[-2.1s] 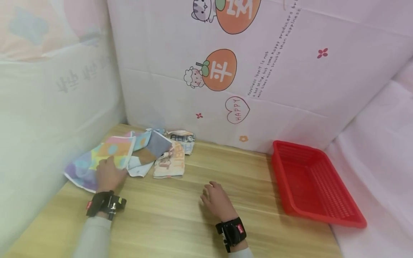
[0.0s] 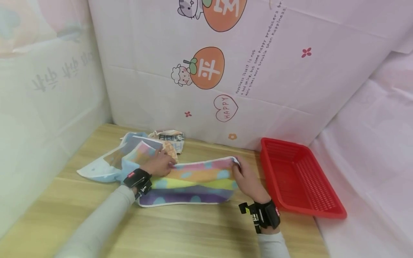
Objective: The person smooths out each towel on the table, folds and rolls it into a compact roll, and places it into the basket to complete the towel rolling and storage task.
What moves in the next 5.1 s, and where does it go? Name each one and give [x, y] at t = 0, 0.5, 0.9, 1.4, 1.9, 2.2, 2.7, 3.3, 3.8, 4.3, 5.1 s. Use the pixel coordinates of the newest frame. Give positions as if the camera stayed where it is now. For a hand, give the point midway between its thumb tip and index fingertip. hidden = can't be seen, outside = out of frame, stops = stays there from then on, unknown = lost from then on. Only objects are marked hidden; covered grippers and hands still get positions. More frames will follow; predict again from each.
rainbow striped polka-dot towel: [184, 182] [192, 187] [194, 168] [199, 158] [188, 194] [188, 195] [190, 193] [189, 193] [190, 192] [193, 182] [194, 193]
left hand: [177, 167] [163, 155] [155, 130] [148, 156] [139, 205] [155, 164] [158, 154] [156, 152] [154, 149] [154, 142] [142, 190]
right hand: [233, 164] [246, 172] [264, 157] [276, 177] [253, 208] [236, 192] [233, 189] [239, 172] [243, 174] [253, 168] [258, 206]

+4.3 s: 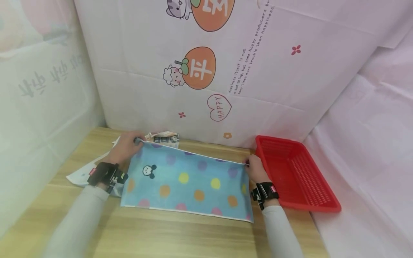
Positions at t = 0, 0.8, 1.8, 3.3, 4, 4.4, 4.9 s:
rainbow striped polka-dot towel: [188, 182] [189, 193] [190, 197] [191, 185] [187, 184] [180, 184] [192, 187]
left hand: [148, 143] [136, 193] [142, 204] [140, 176] [136, 176] [139, 159] [181, 153]
right hand: [248, 166] [253, 204] [243, 220] [233, 192] [230, 193] [221, 193] [214, 177]

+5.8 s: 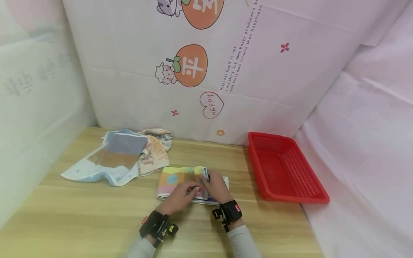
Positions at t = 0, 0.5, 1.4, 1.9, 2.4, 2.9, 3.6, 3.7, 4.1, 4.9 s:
rainbow striped polka-dot towel: [187, 182] [200, 183] [201, 185] [199, 186] [192, 183] [191, 179] [190, 174] [191, 175] [192, 175] [190, 180]
left hand: [205, 188] [191, 176] [189, 180] [182, 190] [184, 208] [191, 202] [194, 191] [194, 192] [191, 189] [189, 193]
right hand: [207, 179] [225, 171] [219, 188] [213, 185] [201, 171] [198, 178] [199, 193] [198, 192] [196, 192] [194, 190]

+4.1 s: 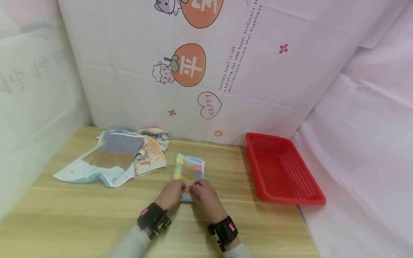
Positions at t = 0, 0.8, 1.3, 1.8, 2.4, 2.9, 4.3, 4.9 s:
rainbow striped polka-dot towel: [189, 176] [188, 181] [188, 179] [188, 178] [188, 177] [187, 179] [183, 185] [185, 188]
left hand: [189, 190] [186, 195] [187, 191] [188, 189] [188, 185] [190, 182] [190, 179] [188, 188]
right hand: [193, 193] [192, 191] [194, 194] [191, 185] [192, 185] [192, 180] [186, 183] [185, 188]

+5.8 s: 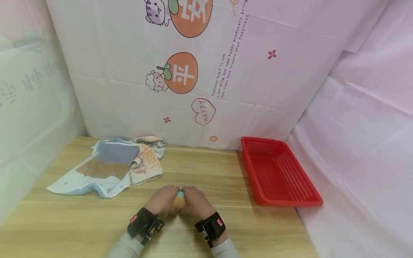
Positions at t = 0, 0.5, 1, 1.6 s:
rainbow striped polka-dot towel: [179, 199] [204, 190] [253, 161] [264, 154]
left hand: [182, 204] [209, 190] [206, 177] [183, 179]
right hand: [185, 204] [210, 192] [257, 163] [271, 155]

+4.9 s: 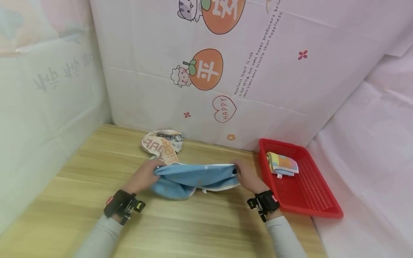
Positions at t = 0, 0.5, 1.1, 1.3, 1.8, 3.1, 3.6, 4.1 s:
blue towel with grey, brown and white stripes: [194, 178] [198, 164] [191, 171] [189, 186] [185, 186] [188, 183] [185, 185] [189, 177]
left hand: [167, 172] [161, 146] [145, 170] [141, 195] [160, 167] [157, 152] [152, 151] [154, 143]
right hand: [237, 167] [255, 157] [252, 186] [240, 207] [229, 185] [232, 165] [235, 167] [245, 160]

